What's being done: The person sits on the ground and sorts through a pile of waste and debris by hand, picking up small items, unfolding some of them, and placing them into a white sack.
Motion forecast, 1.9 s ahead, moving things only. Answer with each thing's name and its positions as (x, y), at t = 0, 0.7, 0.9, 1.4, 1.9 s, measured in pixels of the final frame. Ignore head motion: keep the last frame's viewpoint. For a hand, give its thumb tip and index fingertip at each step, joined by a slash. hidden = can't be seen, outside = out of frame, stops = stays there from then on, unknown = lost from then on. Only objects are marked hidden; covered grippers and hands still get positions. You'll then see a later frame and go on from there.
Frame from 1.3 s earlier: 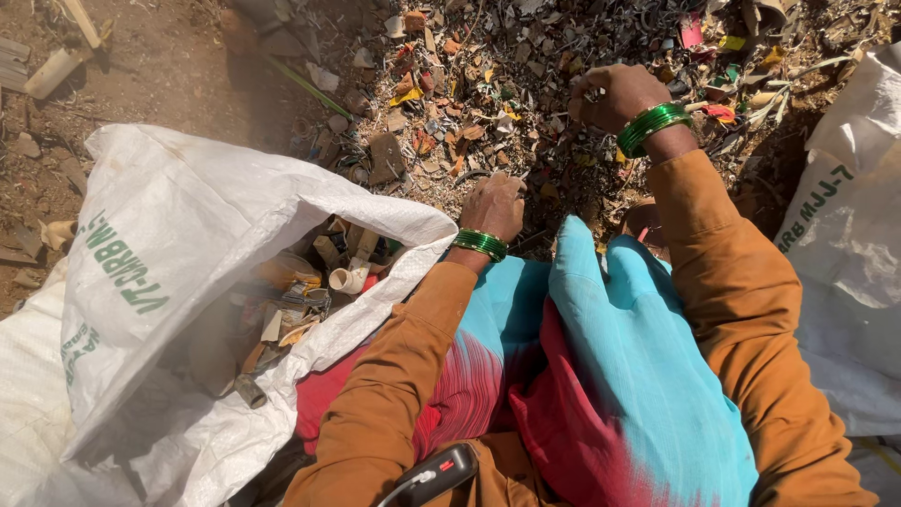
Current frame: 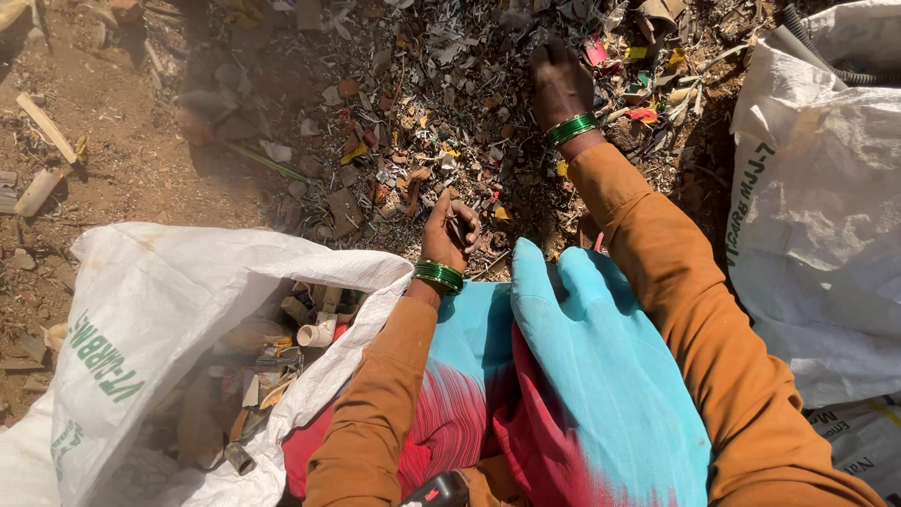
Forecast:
right hand: (549, 80)/(537, 54) (532, 149)/(546, 115) (516, 135)/(536, 89) (555, 137)/(549, 103) (572, 146)/(564, 140)

